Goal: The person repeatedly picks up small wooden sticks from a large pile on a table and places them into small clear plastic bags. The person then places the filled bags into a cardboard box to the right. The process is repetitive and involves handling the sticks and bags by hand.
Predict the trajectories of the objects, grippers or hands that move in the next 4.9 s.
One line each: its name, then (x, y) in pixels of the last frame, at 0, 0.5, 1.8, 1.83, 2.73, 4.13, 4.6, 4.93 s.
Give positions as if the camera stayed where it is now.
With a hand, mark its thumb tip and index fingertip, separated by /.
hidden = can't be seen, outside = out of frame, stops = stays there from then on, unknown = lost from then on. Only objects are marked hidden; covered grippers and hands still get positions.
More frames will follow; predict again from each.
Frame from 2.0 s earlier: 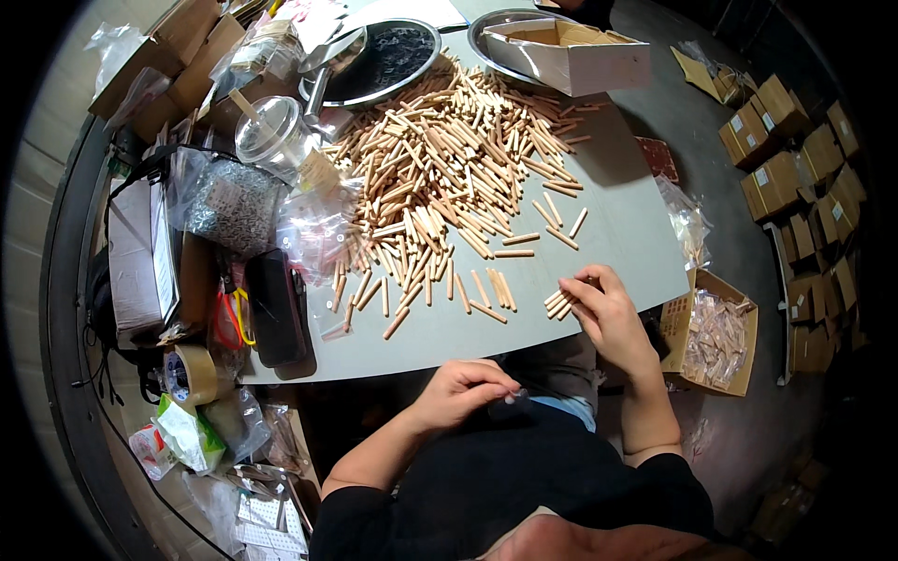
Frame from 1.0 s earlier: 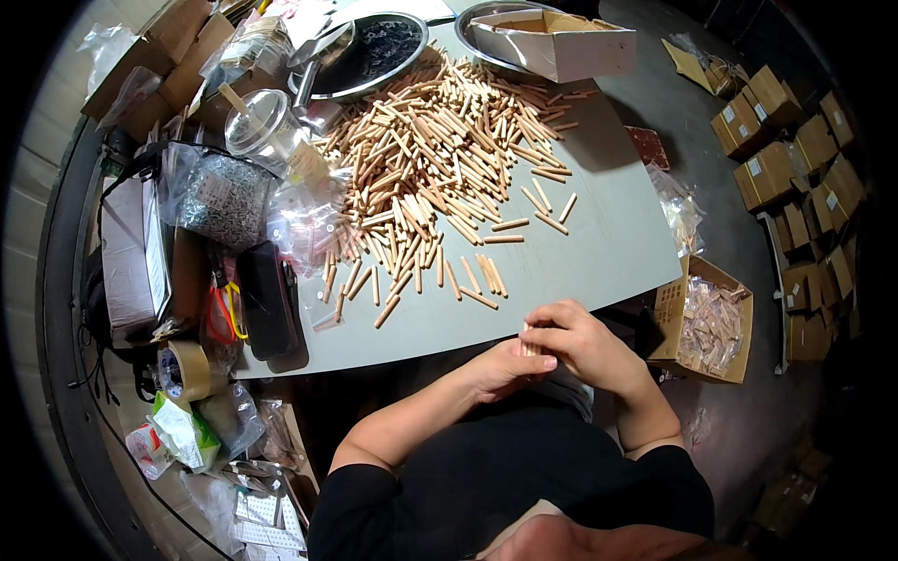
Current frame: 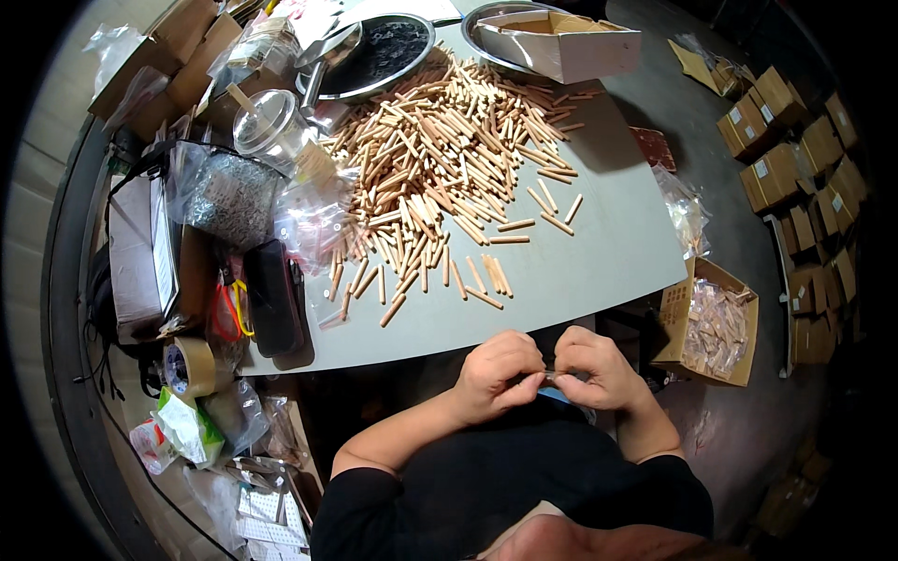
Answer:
small clear plastic bag: (549, 376) (714, 312) hidden hidden hidden hidden hidden hidden
bunch of wooden sticks: (649, 333) (714, 312) hidden hidden hidden hidden hidden hidden
small clear plastic bag: (330, 304) (329, 304) (407, 384) (413, 381) (453, 391) (517, 366) (528, 365) (539, 351)
bunch of wooden sticks: (495, 273) (495, 273) (509, 268) (509, 267) (508, 266) (515, 362) (530, 364) (610, 344)
left hand: (543, 376)/(540, 370) (377, 329)/(357, 308) (419, 386)/(408, 388) (422, 387)/(416, 385) (473, 400)/(464, 396) (556, 400)/(572, 361) (552, 386)/(553, 350) (534, 361)/(535, 354)
right hand: (559, 381)/(562, 372) (711, 324)/(716, 327) (517, 280)/(520, 263) (517, 281)/(519, 265) (524, 281)/(521, 268) (539, 393)/(528, 384) (542, 380)/(546, 368) (547, 359)/(553, 353)

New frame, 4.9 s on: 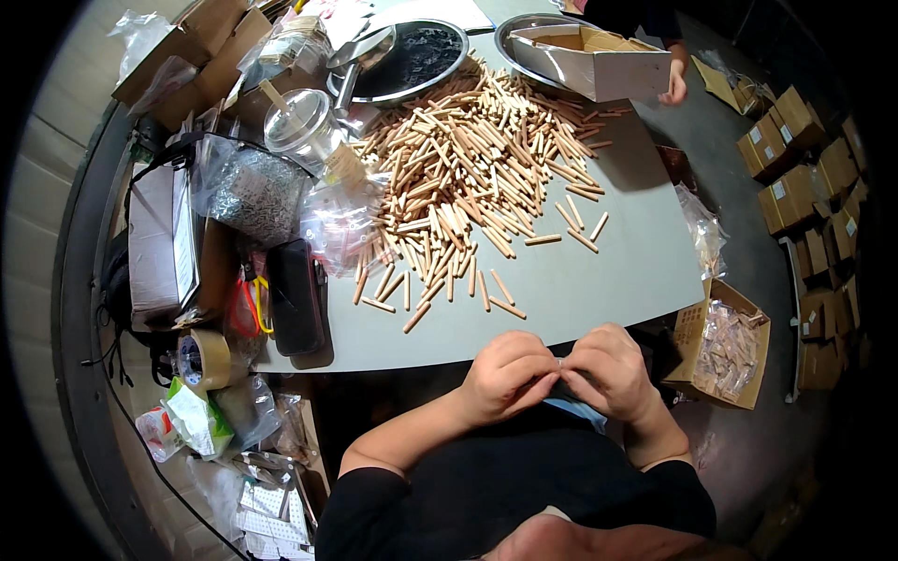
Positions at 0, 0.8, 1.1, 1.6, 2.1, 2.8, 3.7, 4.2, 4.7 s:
small clear plastic bag: (560, 365) (732, 328) hidden hidden hidden hidden hidden hidden hidden
bunch of wooden sticks: (625, 362) (732, 328) hidden hidden hidden hidden hidden hidden hidden
small clear plastic bag: hidden (353, 255) (340, 281) (427, 376) (492, 384) (509, 371) (535, 375) (587, 345) (740, 323)
bunch of wooden sticks: (498, 293) (498, 293) (498, 293) (494, 302) (485, 290) (501, 362) (557, 353) (587, 347) (740, 324)
left hand: (553, 374)/(555, 367) (368, 265)/(368, 258) (354, 272)/(353, 264) (443, 380)/(437, 382) (510, 402)/(507, 396) (532, 378)/(538, 372) (530, 373)/(530, 365) (491, 349)/(459, 304) (512, 304)/(468, 229)
right hand: (565, 372)/(572, 367) (733, 333)/(734, 333) (543, 320)/(541, 289) (517, 303)/(502, 291) (502, 284)/(480, 277) (531, 367)/(504, 356) (543, 377)/(549, 367) (611, 355)/(623, 351) (739, 330)/(745, 327)

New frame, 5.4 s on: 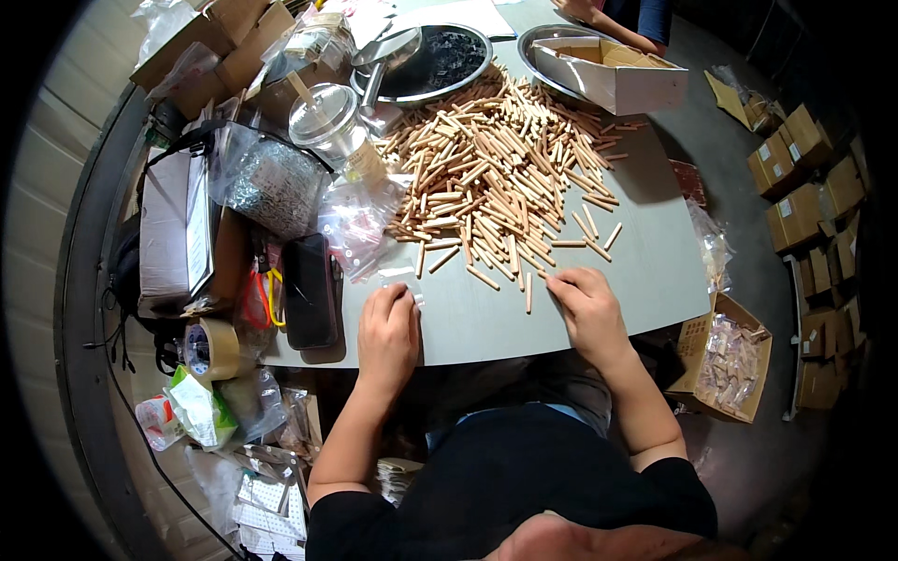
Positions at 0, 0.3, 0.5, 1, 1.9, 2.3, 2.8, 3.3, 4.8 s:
small clear plastic bag: (400, 285) (422, 341) (445, 362) (489, 394) (534, 375) (532, 382) (550, 382) (727, 334) hidden
bunch of wooden sticks: (547, 275) (582, 297) (544, 309) (519, 308) (531, 365) (532, 382) (654, 358) (727, 334) hidden
left hand: (414, 312)/(407, 296) (425, 375)/(429, 355) (442, 384)/(453, 371) (488, 404)/(496, 393) (549, 385)/(551, 376) (555, 401)/(562, 375) (543, 379)/(542, 376) (481, 344)/(433, 282) (448, 296)/(386, 249)
right hand: (559, 297)/(552, 282) (591, 310)/(590, 293) (563, 317)/(554, 301) (538, 310)/(528, 297) (551, 369)/(526, 359) (548, 390)/(547, 382) (553, 384)/(558, 378) (718, 351)/(725, 358) (559, 310)/(585, 245)

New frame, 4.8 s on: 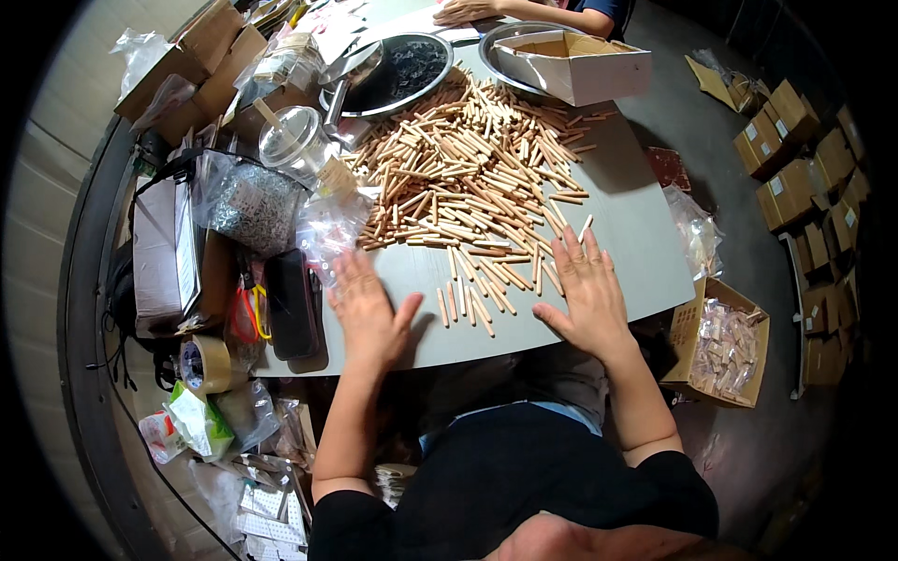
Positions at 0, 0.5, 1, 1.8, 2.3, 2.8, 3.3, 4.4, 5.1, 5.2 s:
small clear plastic bag: (348, 266) (358, 312) (395, 373) (423, 325) (410, 336) (417, 336) (416, 337) (454, 413) (481, 376) (478, 375)
bunch of wooden sticks: hidden hidden hidden hidden (462, 297) (456, 305) (437, 314) (474, 324) (479, 346) (476, 360)
left hand: (426, 300)/(365, 257) (409, 369)/(374, 330) (394, 374)/(390, 371) (421, 319)/(419, 310) (432, 333)/(413, 331) (430, 329)/(414, 322) (426, 332)/(415, 324) (471, 423)/(467, 414) (495, 382)/(497, 385) (496, 381)/(501, 380)
right hand: (538, 307)/(559, 241) (559, 297)/(564, 268) (539, 290)/(538, 274) (499, 321)/(505, 312) (474, 317)/(479, 308) (448, 327)/(444, 306) (450, 327)/(450, 323) (488, 348)/(482, 325) (494, 356)/(475, 340) (494, 370)/(471, 354)

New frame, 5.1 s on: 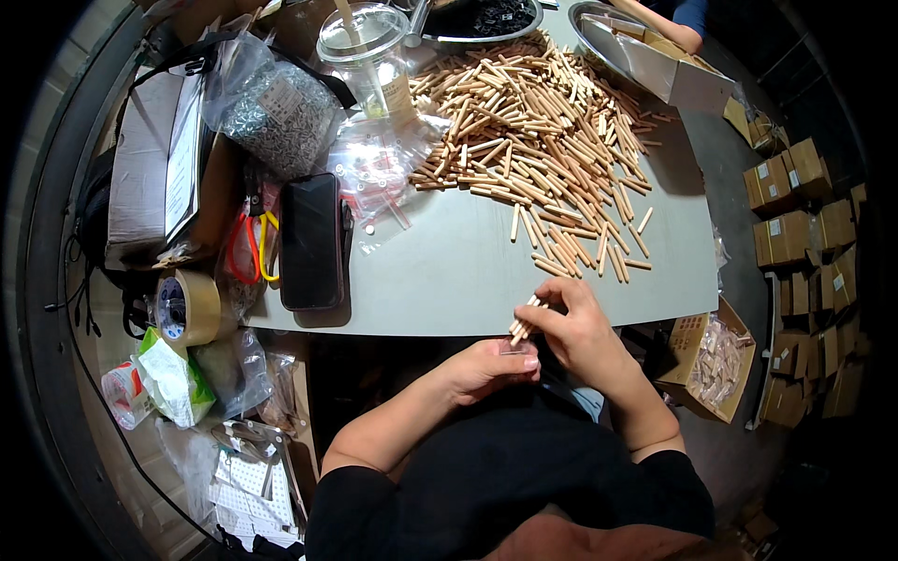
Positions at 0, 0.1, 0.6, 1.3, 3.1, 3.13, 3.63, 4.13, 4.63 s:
small clear plastic bag: (518, 351) (514, 350) (535, 368) (573, 378) hidden hidden hidden hidden hidden
bunch of wooden sticks: (528, 320) (523, 335) (535, 366) hidden hidden hidden hidden hidden hidden
small clear plastic bag: hidden hidden hidden hidden (487, 390) (492, 382) (514, 355) (511, 367) (532, 381)
bunch of wooden sticks: (550, 264) (550, 264) (550, 264) (550, 264) (542, 265) (541, 265) (522, 310) (529, 344) (536, 381)
left hand: (534, 360)/(531, 362) (534, 358)/(536, 358) (554, 388)/(555, 350) (566, 375)/(569, 371) (497, 389)/(501, 384) (499, 390)/(500, 386) (530, 367)/(524, 360) (539, 372)/(548, 350) (549, 411)/(555, 354)
right hand: (540, 332)/(526, 312) (538, 347)/(520, 328) (552, 378)/(555, 367) (581, 379)/(585, 370) (552, 284)/(555, 267) (553, 283)/(553, 266) (543, 313)/(533, 294) (540, 379)/(515, 364) (549, 389)/(555, 375)

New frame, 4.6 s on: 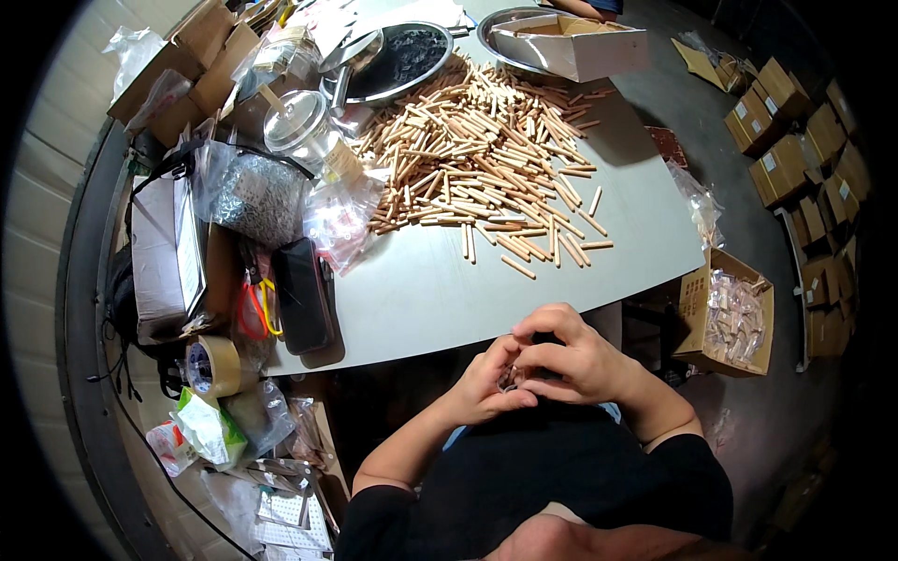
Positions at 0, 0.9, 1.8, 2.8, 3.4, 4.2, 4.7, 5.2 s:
small clear plastic bag: (509, 379) (548, 359) hidden hidden hidden hidden hidden hidden
bunch of wooden sticks: (509, 377) (550, 363) hidden hidden hidden hidden hidden hidden
small clear plastic bag: hidden hidden (425, 342) (521, 353) (517, 361) (525, 351) (742, 285) hidden
bunch of wooden sticks: hidden hidden (518, 261) (519, 310) (518, 358) (525, 354) (742, 285) hidden
small clear plastic bag: hidden hidden (370, 264) (370, 264) (370, 264) (370, 264) (382, 292) (431, 311)
left hand: (533, 404)/(532, 350) (529, 359)/(524, 353) (428, 371)/(436, 353) (539, 365)/(535, 362) (539, 379)/(553, 350) (513, 350)/(509, 349) (420, 330)/(378, 295) (441, 361)/(448, 339)
right hand: (525, 383)/(526, 369) (566, 369)/(576, 362) (519, 276)/(519, 246) (540, 313)/(524, 294) (541, 366)/(528, 356) (541, 355)/(545, 351) (731, 296)/(735, 300) (548, 249)/(566, 244)

